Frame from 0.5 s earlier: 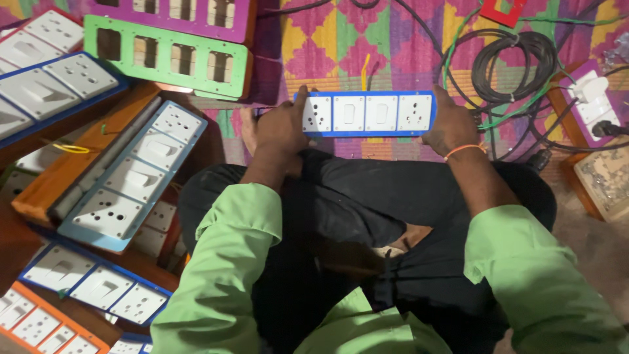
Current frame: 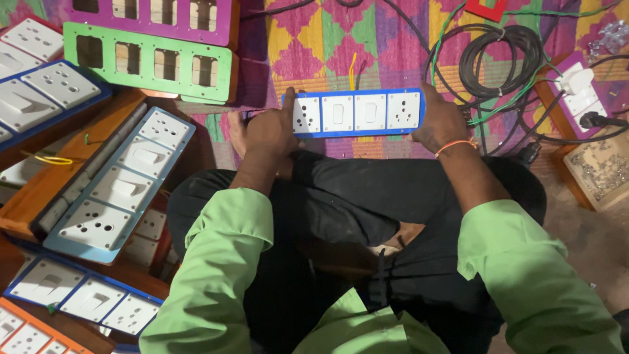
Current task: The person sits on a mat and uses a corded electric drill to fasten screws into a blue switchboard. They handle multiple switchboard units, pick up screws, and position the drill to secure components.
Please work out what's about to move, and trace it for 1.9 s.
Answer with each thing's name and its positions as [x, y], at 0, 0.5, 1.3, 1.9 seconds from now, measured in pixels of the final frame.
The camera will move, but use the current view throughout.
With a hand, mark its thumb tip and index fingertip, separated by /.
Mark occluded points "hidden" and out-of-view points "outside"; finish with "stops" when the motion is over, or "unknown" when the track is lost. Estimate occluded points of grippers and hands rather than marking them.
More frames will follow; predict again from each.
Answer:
right hand: [411, 140]/[425, 84] [408, 141]/[425, 83] [411, 136]/[432, 71] [622, 173]/outside

